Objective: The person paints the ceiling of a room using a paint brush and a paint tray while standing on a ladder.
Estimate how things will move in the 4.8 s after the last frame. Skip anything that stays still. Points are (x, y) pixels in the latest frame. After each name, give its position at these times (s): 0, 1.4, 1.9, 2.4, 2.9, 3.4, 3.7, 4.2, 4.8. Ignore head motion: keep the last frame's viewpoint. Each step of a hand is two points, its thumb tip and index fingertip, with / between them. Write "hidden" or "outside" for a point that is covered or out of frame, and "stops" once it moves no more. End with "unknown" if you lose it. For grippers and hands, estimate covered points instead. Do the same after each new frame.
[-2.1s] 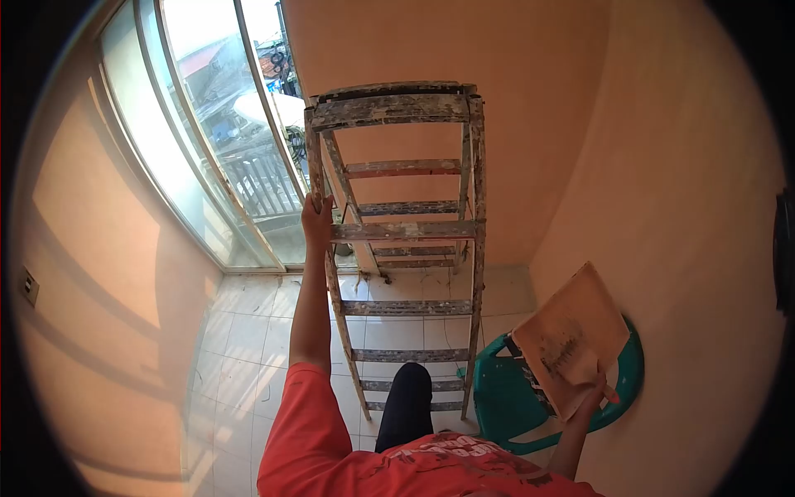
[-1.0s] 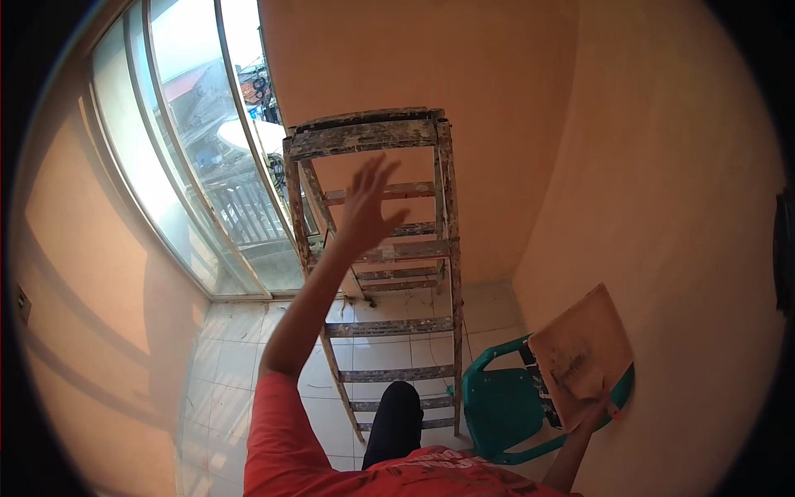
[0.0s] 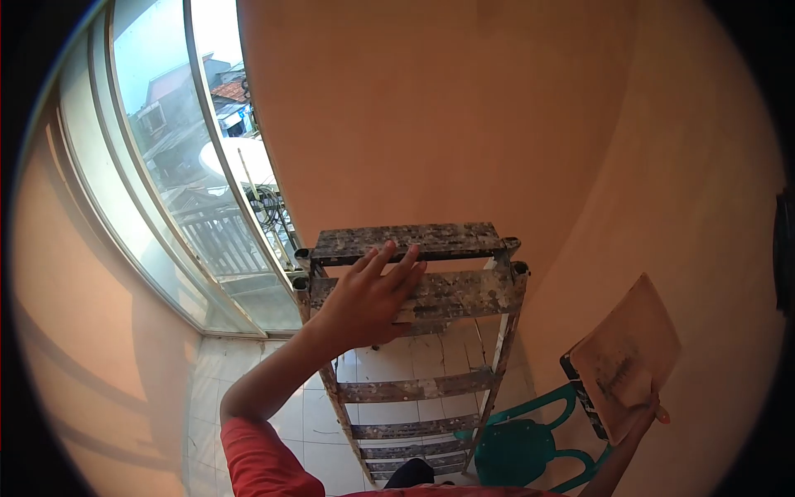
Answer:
paint-covered tray: (624, 357) (384, 189) (368, 197) (385, 186) (386, 181) (383, 181) (380, 193) (377, 186) (378, 184)
paint brush with orange-tipped handle: (640, 391) (454, 185) (441, 191) (449, 192) (451, 193) (443, 193) (436, 200) (440, 197) (440, 194)
left hand: (405, 323)/(427, 263) (405, 274)/(393, 243) (396, 263)/(384, 244) (378, 262)/(361, 230) (373, 272)/(346, 237) (363, 282)/(359, 260) (362, 281)/(357, 262) (356, 289)/(351, 264) (359, 280)/(356, 263)
right hand: (660, 364)/(653, 354) (474, 165)/(447, 165) (455, 175)/(431, 176) (468, 174)/(443, 177) (467, 175)/(444, 180) (459, 176)/(438, 177) (455, 184)/(434, 185) (455, 179)/(435, 182) (454, 176)/(436, 178)

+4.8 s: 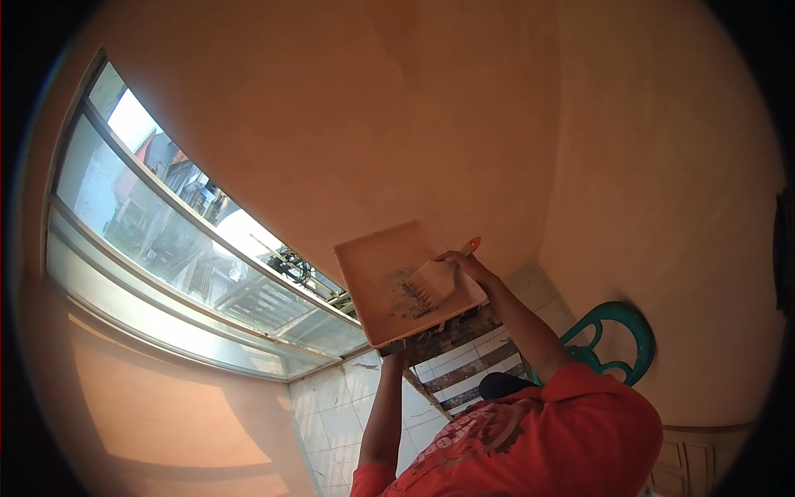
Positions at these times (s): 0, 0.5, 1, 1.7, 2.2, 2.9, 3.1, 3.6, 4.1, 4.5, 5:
paint-covered tray: (402, 283) (413, 283) (416, 284) (422, 284) (418, 285) (421, 287) (422, 288) (425, 287) (423, 288) (421, 288) (418, 284)
paint brush with orange-tipped handle: (441, 273) (447, 273) (439, 277) (449, 252) (410, 315) (430, 280) (432, 299) (445, 238) (456, 269) (451, 268) (452, 278)
left hand: (414, 334)/(407, 323) (376, 308)/(383, 300) (379, 310)/(382, 298) (380, 309)/(384, 300) (380, 308)/(382, 300) (381, 307)/(385, 301) (383, 307)/(387, 301) (383, 308)/(386, 303) (383, 310)/(386, 305) (383, 311)/(385, 304) (385, 307)/(381, 293)
right hand: (445, 259)/(434, 261) (454, 261)/(443, 262) (437, 268)/(439, 259) (450, 243)/(443, 237) (415, 314)/(413, 309) (424, 274)/(424, 271) (432, 308)/(429, 303) (449, 230)/(441, 229) (454, 264)/(447, 261) (453, 263)/(447, 262) (457, 277)/(451, 271)

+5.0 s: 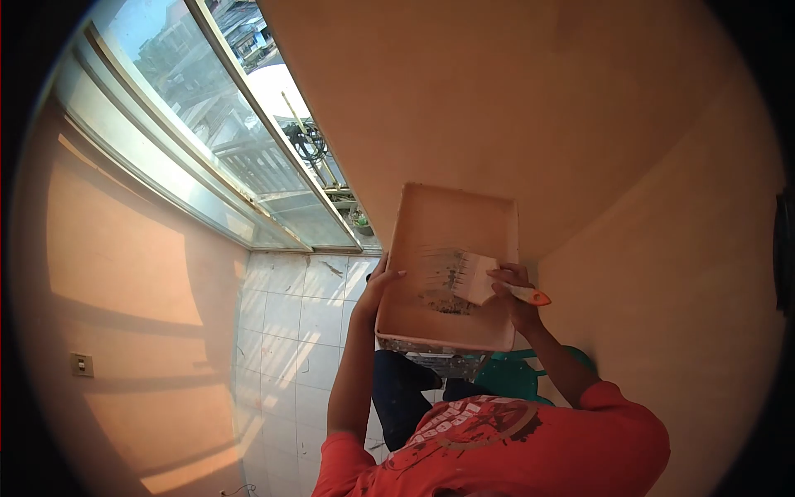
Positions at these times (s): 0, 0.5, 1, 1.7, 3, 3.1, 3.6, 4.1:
left hand: (401, 272)/(402, 248) (397, 276)/(399, 255) (397, 275)/(400, 256) (388, 257)/(402, 260) (395, 257)/(410, 267) (395, 258)/(405, 264) stops
right hand: (495, 286)/(491, 273) (497, 285)/(493, 270) (491, 284)/(490, 267) (487, 287)/(488, 269) (482, 287)/(484, 268) (482, 285)/(485, 269) (485, 274)/(492, 261) (505, 272)/(503, 268)

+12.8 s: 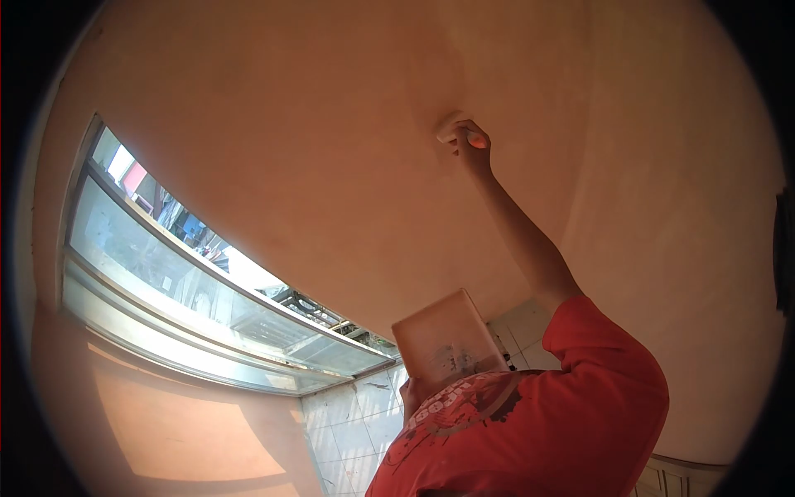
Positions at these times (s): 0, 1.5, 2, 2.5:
paint brush with orange-tipped handle: (455, 129) (445, 343) (441, 389) (429, 353)
right hand: (458, 130)/(453, 129) (452, 335)/(444, 326) (439, 394)/(437, 387) (429, 362)/(424, 352)

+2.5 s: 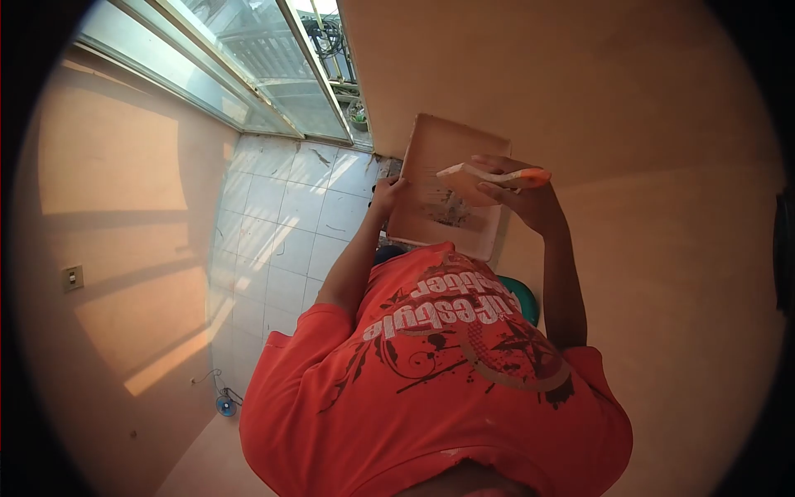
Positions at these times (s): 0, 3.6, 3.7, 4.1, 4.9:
paint brush with orange-tipped handle: (481, 180) (601, 109) (581, 138) (568, 203) (461, 203)
right hand: (476, 189)/(473, 174) (606, 110)/(601, 111) (585, 138)/(581, 139) (572, 204)/(564, 205) (465, 215)/(469, 208)

